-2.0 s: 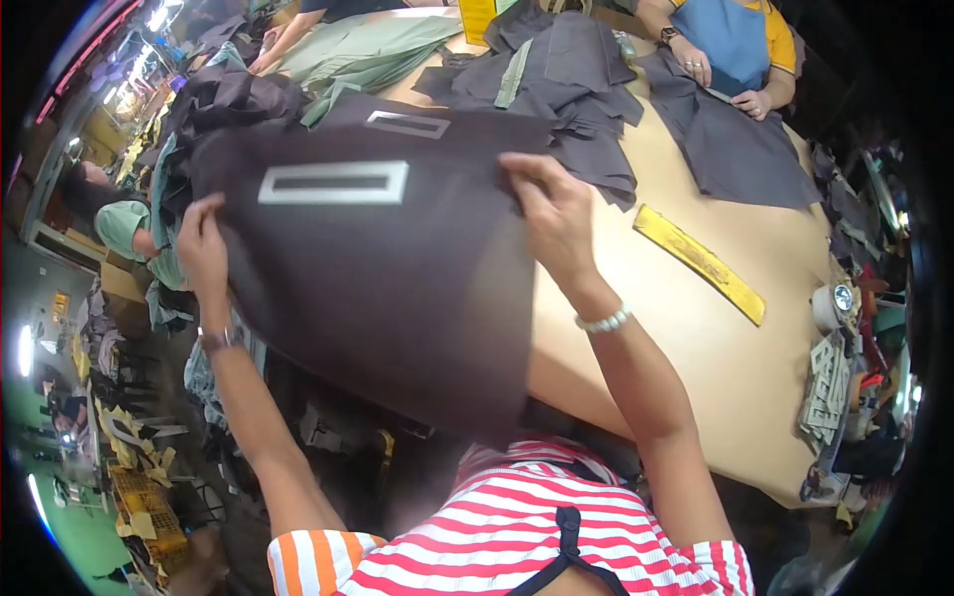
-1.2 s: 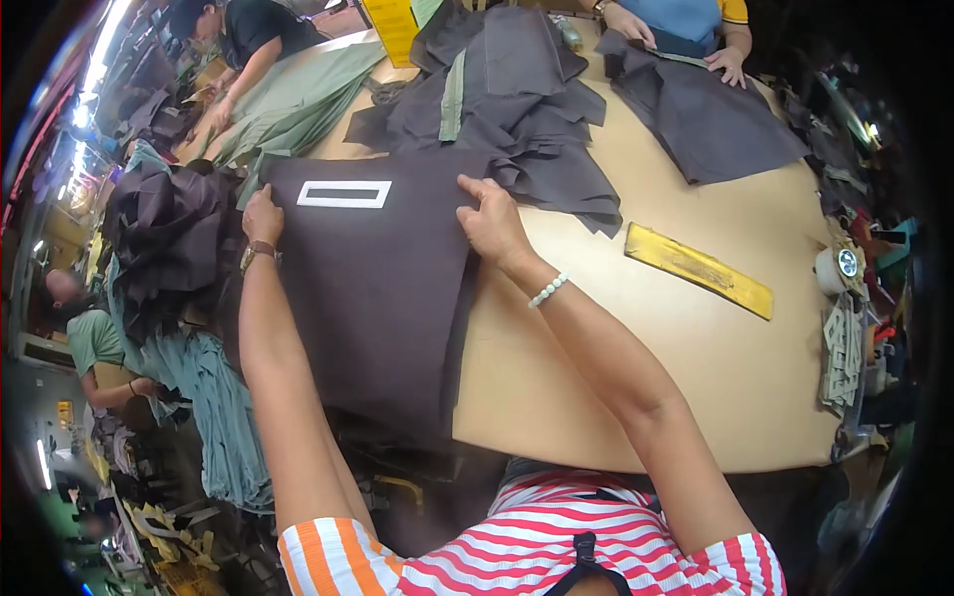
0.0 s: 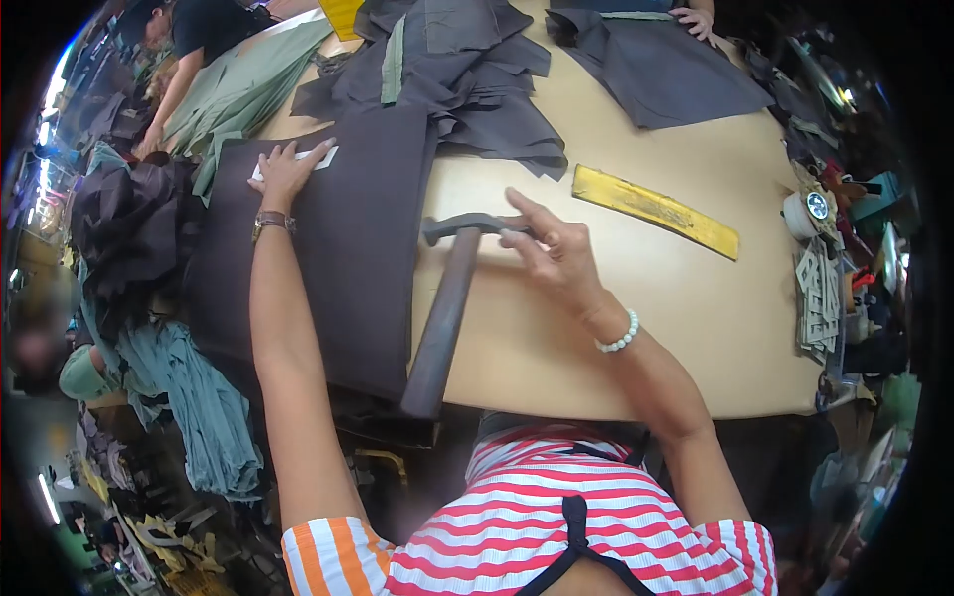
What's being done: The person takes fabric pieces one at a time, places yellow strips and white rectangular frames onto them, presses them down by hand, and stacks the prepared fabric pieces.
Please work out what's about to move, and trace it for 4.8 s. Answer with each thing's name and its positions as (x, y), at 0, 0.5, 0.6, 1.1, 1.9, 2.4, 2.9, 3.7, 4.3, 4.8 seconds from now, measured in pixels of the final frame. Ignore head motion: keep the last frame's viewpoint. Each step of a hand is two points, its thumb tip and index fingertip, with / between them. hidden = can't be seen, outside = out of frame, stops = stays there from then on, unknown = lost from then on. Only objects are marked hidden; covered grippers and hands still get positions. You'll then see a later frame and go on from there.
hammer: (452, 291) (343, 267) stops
dark fabric panel: hidden hidden hidden hidden (726, 475) (751, 457) (730, 311) (659, 312) (634, 360) (650, 373)
left hand: (327, 154)/(303, 142) (292, 159)/(312, 140) (291, 159)/(309, 139) (291, 161)/(307, 140) (292, 165)/(304, 143) (306, 145)/(284, 117) (666, 372)/(646, 300) (545, 223)/(563, 201) (506, 363)/(499, 339) (578, 444)/(627, 369)
right hand: (507, 238)/(506, 192) (487, 333)/(501, 266) (570, 356)/(591, 302) (736, 429)/(752, 425) (739, 434)/(743, 433) (785, 484)/(783, 471) (715, 171)/(697, 170) (729, 280)/(738, 263) (702, 386)/(734, 360) (679, 358)/(710, 324)

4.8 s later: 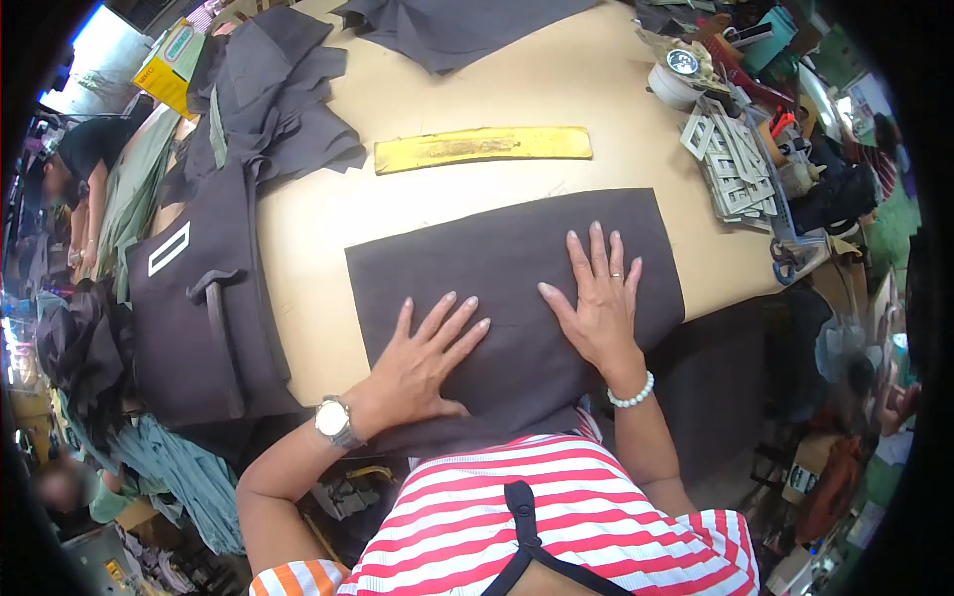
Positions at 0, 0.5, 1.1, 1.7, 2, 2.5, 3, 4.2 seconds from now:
yellow strip: (483, 146) (483, 146) (480, 147) (444, 164) (488, 259) (490, 261) (492, 229) (492, 232)
left hand: (466, 410)/(481, 320) (516, 403)/(519, 321) (537, 384)/(520, 312) (556, 370)/(540, 300) (546, 373)/(528, 303) (423, 330)/(371, 285) (408, 295)/(392, 262) (412, 303)/(391, 266)
right hand: (547, 287)/(575, 237) (526, 291)/(558, 233) (478, 144)/(489, 117) (523, 133)/(535, 133) (573, 232)/(584, 207) (604, 257)/(615, 229) (602, 239)/(608, 218) (593, 242)/(604, 218)

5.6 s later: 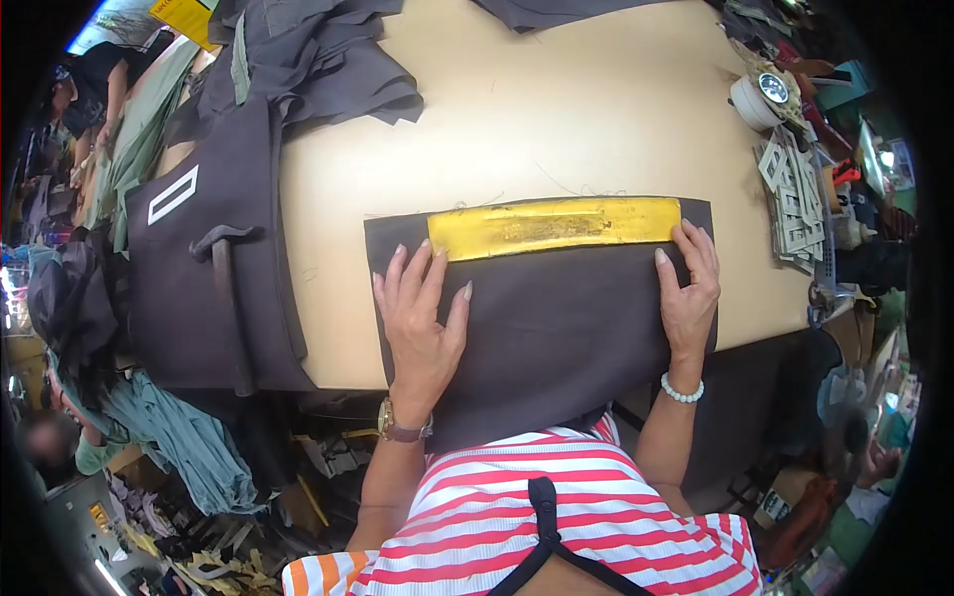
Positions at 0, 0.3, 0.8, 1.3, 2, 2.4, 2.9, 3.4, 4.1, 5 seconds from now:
yellow strip: (555, 225) (555, 225) (559, 224) (572, 224) (577, 223) (576, 224) (579, 220) (577, 222) (568, 222) (561, 225)
white rectangular frame: hidden hidden hidden hidden hidden hidden hidden (804, 176) (652, 168) (568, 272)
left hand: (460, 292)/(442, 250) (460, 291)/(442, 249) (459, 291)/(446, 251) (473, 277)/(480, 235) (477, 274)/(483, 236) (480, 278)/(483, 238) (479, 278)/(483, 236) (477, 277)/(483, 236) (471, 232)/(473, 226) (486, 275)/(479, 226)
right hand: (662, 254)/(677, 230) (662, 255)/(677, 230) (660, 257)/(677, 232) (709, 211)/(713, 208) (830, 214)/(829, 216) (810, 171)/(813, 175) (791, 143)/(803, 146) (838, 149)/(832, 155) (703, 245)/(706, 212) (635, 257)/(642, 219)

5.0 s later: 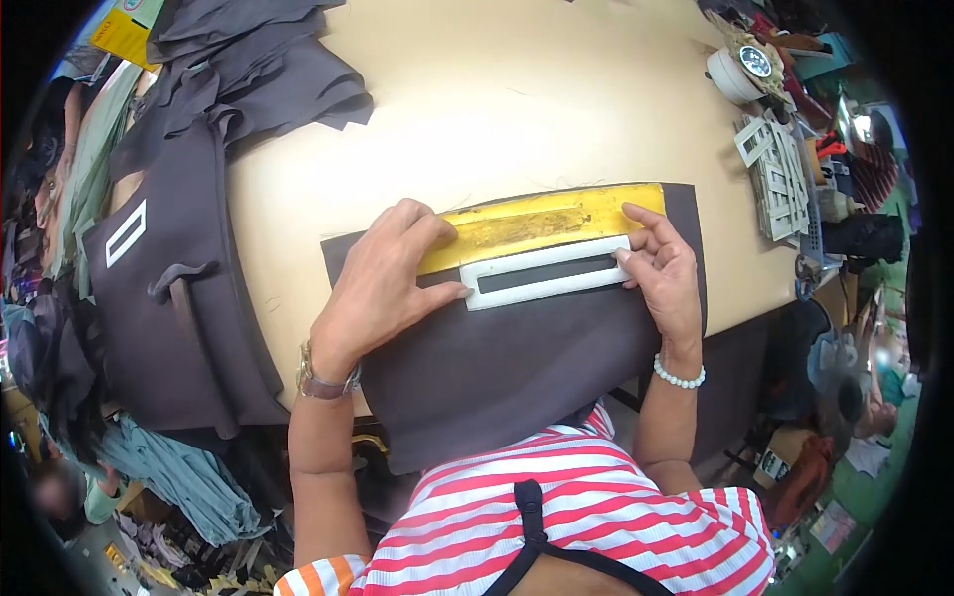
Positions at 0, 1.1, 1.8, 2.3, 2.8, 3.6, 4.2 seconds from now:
dark fabric panel: (519, 325) (519, 325) (519, 325) (519, 325) (519, 325) (519, 325) (534, 302)
yellow strip: (537, 225) (549, 222) (538, 225) (547, 216) (547, 216) (535, 208) (550, 73)
left hand: (458, 289)/(445, 236) (456, 289)/(448, 239) (444, 327)/(477, 295) (445, 323)/(479, 296) (445, 329)/(478, 301) (458, 353)/(453, 317) (416, 340)/(413, 303)
right hand: (619, 252)/(623, 209) (625, 255)/(642, 224) (594, 283)/(608, 248) (607, 282)/(634, 233) (514, 341)/(527, 298) (554, 235)/(548, 211) (682, 272)/(695, 266)

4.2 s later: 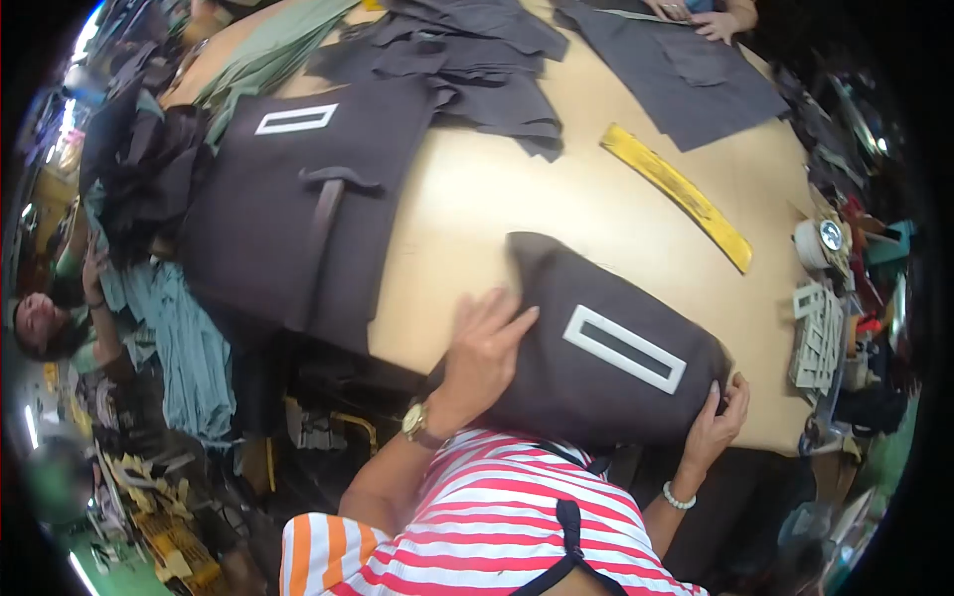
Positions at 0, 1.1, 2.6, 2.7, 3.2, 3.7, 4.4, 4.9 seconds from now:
hammer: (320, 226) hidden (455, 218) (444, 225) (336, 210) stops
dark fabric panel: (604, 358) (314, 222) (312, 203) stops
white rectangular frame: (625, 349) (292, 125) (302, 119) stops
dark fabric panel: hidden hidden hidden hidden hidden hidden (694, 521) (768, 459)
left hand: (515, 337)/(531, 307) (228, 145)/(226, 129) (318, 112)/(287, 106) (318, 112)/(287, 105) (310, 109)/(279, 100) (350, 117)/(357, 91) (547, 293)/(544, 236) (667, 431)/(686, 362)
right hand: (720, 380)/(731, 380) (395, 106)/(426, 71) (499, 172)/(522, 118) (491, 169)/(515, 117) (421, 266)/(443, 197) (693, 437)/(731, 438) (729, 457)/(728, 454) (822, 455)/(817, 429)

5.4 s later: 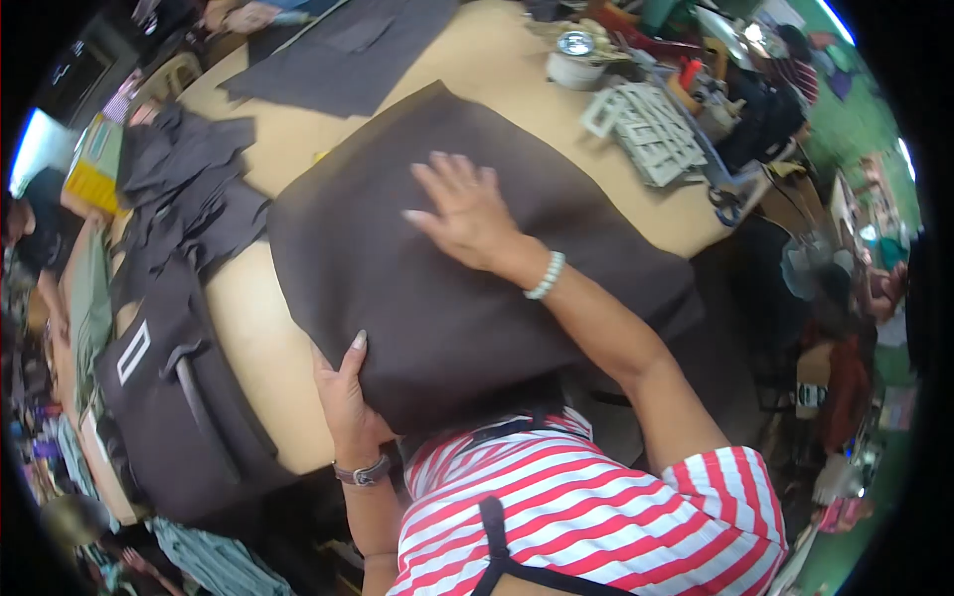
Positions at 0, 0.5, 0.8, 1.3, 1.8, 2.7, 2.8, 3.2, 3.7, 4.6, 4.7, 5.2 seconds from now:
yellow strip: (414, 148) (414, 148) (414, 148) (410, 153) (406, 282) (427, 256) stops
dark fabric panel: (462, 268) (450, 307) (444, 305) (453, 323) stops
left hand: (359, 336)/(321, 309) (352, 395)/(294, 364) (514, 384)/(479, 305) unknown
right hand: (412, 218)/(423, 167) (523, 331)/(550, 281) (489, 237)/(500, 196) (388, 152)/(399, 132) (395, 230)/(396, 217) (542, 225)/(537, 206) (540, 224)/(534, 207) (538, 222)/(533, 206) stops

